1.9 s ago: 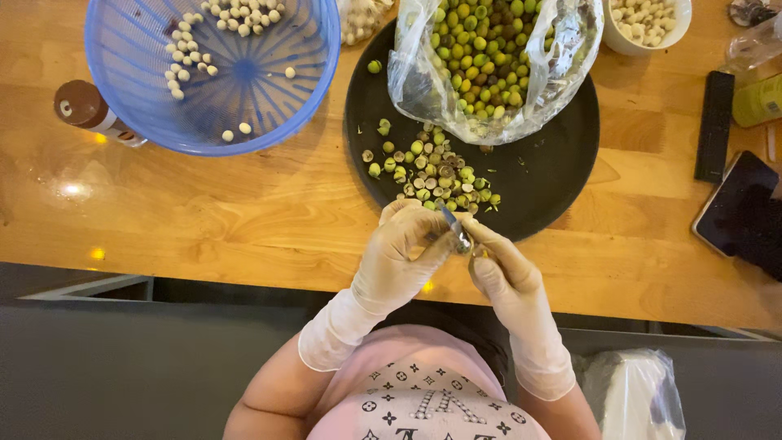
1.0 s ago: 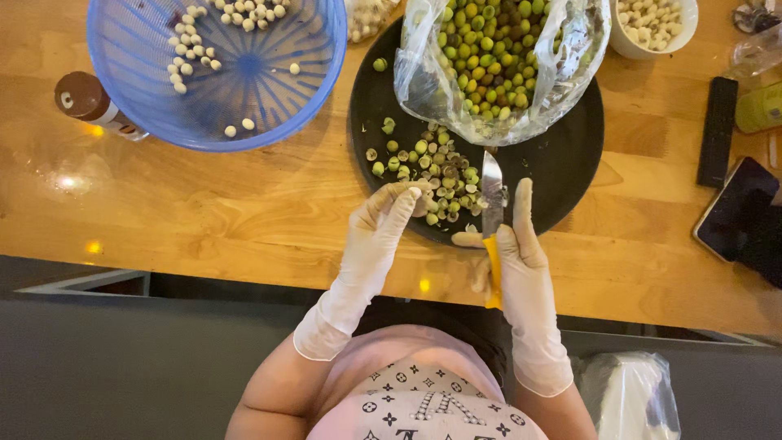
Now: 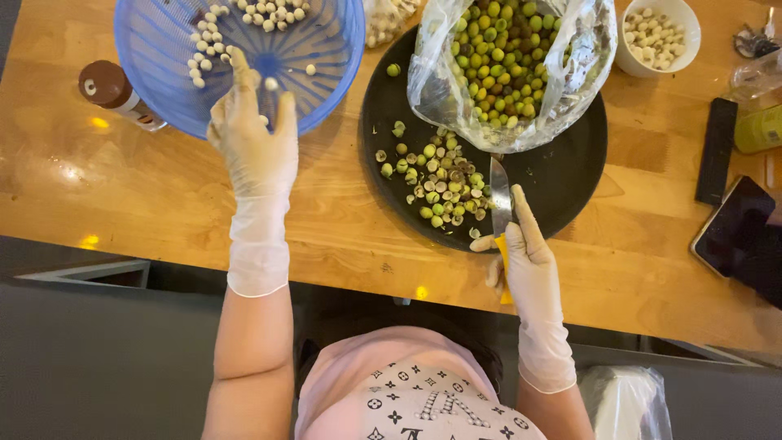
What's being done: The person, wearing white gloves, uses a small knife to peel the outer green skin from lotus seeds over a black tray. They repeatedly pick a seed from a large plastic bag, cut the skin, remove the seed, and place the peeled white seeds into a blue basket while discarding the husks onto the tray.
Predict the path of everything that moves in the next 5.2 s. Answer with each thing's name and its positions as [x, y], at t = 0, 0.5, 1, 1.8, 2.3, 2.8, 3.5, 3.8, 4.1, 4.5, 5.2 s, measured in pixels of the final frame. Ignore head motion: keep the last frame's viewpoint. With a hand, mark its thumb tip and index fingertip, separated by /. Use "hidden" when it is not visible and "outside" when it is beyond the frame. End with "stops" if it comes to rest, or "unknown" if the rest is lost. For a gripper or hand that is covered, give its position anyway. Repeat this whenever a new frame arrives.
small knife with yellow handle: [502, 227] [486, 226] [544, 225] [549, 226] [551, 228] [548, 228] [582, 137] [597, 98] [640, 135] [589, 176] [478, 265]
clear plastic bag of green lotus seeds: [510, 70] [510, 70] [510, 70] [510, 70] [510, 70] [510, 70] [507, 71] [512, 72] [525, 72] [522, 81] [522, 81]
pile of lotus seed husks: [444, 180] [444, 180] [460, 193] [488, 202] stops
left hand: [287, 97]/[241, 54] [475, 212]/[459, 201] [462, 176]/[454, 139] [398, 104]/[395, 78] [468, 139]/[459, 137] [522, 51]/[515, 38] [464, 105]/[454, 88] [480, 115]/[472, 101] [477, 142]/[470, 124] [473, 213]/[485, 195] [469, 257]/[463, 252]
right hand: [512, 226]/[519, 189] [493, 234]/[501, 197] [527, 239]/[541, 207] [534, 239]/[539, 217] [536, 240]/[551, 212] [532, 243]/[542, 217] [480, 85]/[478, 49] [588, 110]/[603, 84] [642, 130]/[632, 111] [532, 235]/[538, 194] [483, 289]/[484, 245]

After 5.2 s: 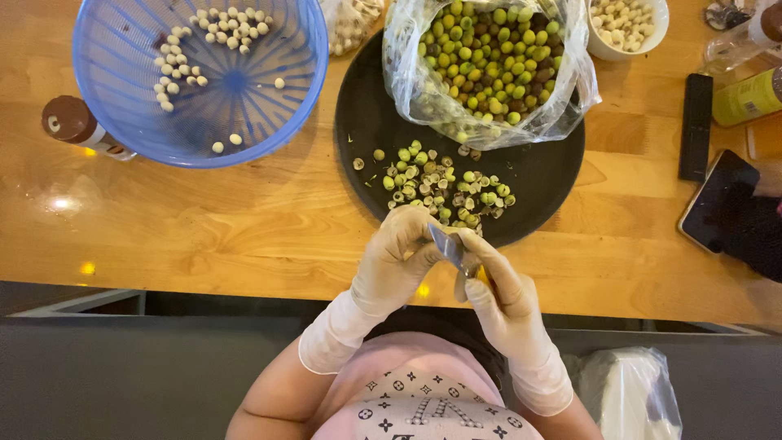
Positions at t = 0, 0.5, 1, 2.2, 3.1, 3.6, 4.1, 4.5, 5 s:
left hand: [452, 249]/[445, 245] [460, 259]/[447, 245] [449, 251]/[443, 246] [460, 262]/[442, 249] [456, 262]/[447, 253] [460, 251]/[440, 232] [458, 249]/[450, 230] [461, 254]/[446, 232] [461, 246]/[455, 231]
right hand: [468, 281]/[466, 236] [473, 283]/[466, 246] [465, 276]/[457, 250] [474, 287]/[464, 246] [483, 282]/[464, 254] [469, 273]/[462, 230] [477, 269]/[463, 239] [476, 270]/[472, 238] [483, 269]/[469, 239]

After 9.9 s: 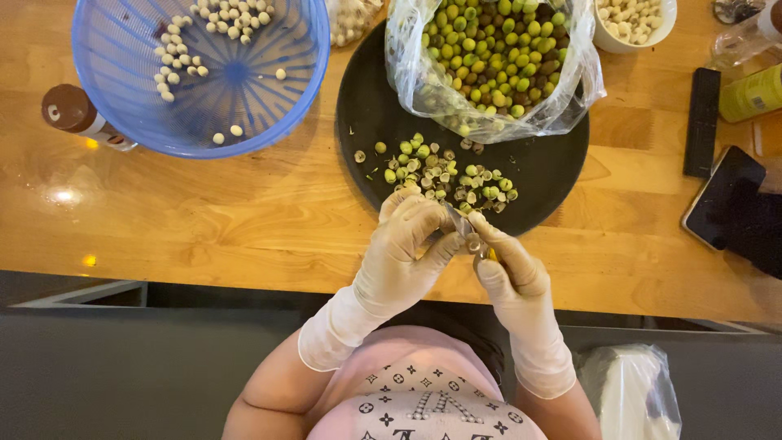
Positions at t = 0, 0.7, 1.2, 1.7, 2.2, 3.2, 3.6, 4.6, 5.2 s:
small knife with yellow handle: [474, 238] [481, 237] [480, 239] [471, 229] [476, 230] [478, 225] [497, 210] [513, 199] [514, 199]
lotus seed: [463, 236] [465, 223] [466, 228] [467, 228] [470, 225] [465, 224] [463, 220] hidden hidden
left hand: [465, 238]/[455, 231] [465, 235]/[464, 220] [473, 243]/[461, 230] [463, 234]/[459, 227] [469, 233]/[462, 228] [469, 233]/[452, 223] [462, 228]/[461, 214] [346, 94]/[311, 50] [499, 91]/[501, 86]
right hand: [476, 263]/[481, 223] [485, 263]/[477, 216] [492, 264]/[485, 226] [480, 252]/[476, 220] [487, 252]/[479, 223] [494, 247]/[472, 219] [509, 219]/[485, 204] [521, 207]/[506, 182] [518, 210]/[510, 179]

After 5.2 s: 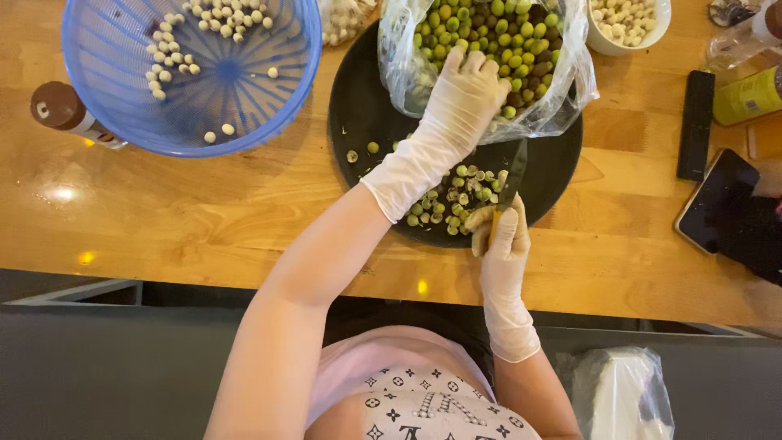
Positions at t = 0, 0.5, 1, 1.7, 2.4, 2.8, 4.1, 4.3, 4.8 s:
small knife with yellow handle: [506, 198] [476, 224] [444, 252] [447, 249] [451, 261] [451, 246] [449, 252] [452, 249] [458, 246]
lotus seed: hidden [443, 210] [429, 233] [431, 229] [436, 237] stops
left hand: [491, 91]/[493, 86] [438, 220]/[447, 188] [425, 246]/[421, 238] [435, 245]/[433, 229] [432, 250]/[436, 231] [431, 243]/[433, 228] [448, 252]/[443, 250] [448, 256]/[445, 253] [433, 245]/[445, 247]
right hand: [510, 209]/[501, 178] [478, 244]/[468, 199] [445, 275]/[444, 226] [459, 273]/[449, 231] [453, 280]/[451, 234] [458, 268]/[452, 233] [455, 279]/[449, 235] [470, 278]/[457, 246] [472, 268]/[452, 241]

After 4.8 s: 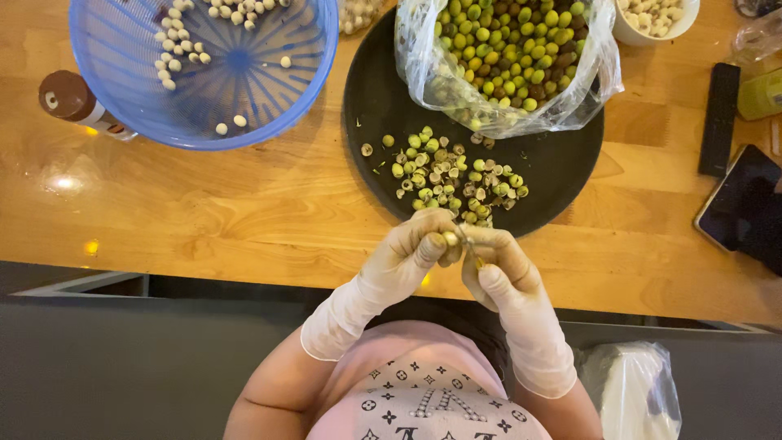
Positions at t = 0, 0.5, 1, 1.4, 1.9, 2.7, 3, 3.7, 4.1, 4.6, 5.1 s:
lotus seed: [450, 238] [450, 227] [454, 235] [459, 228] [464, 230] [465, 232] [466, 228] [467, 233] [466, 234] [465, 237] [465, 242]
left hand: [445, 246]/[456, 248] [437, 231]/[457, 224] [450, 237]/[451, 246] [462, 241]/[456, 218] [468, 246]/[466, 228] [471, 247]/[458, 229] [465, 242]/[459, 231] [475, 252]/[462, 233] [472, 247]/[463, 235] [463, 244]/[455, 226] [469, 247]/[465, 231]
right hand: [484, 270]/[463, 242] [472, 270]/[467, 216] [478, 265]/[462, 234] [469, 268]/[468, 219] [490, 264]/[477, 244] [486, 258]/[480, 228] [479, 274]/[479, 221] [490, 268]/[485, 229] [493, 273]/[484, 229] [483, 272]/[481, 223] [500, 267]/[481, 227]

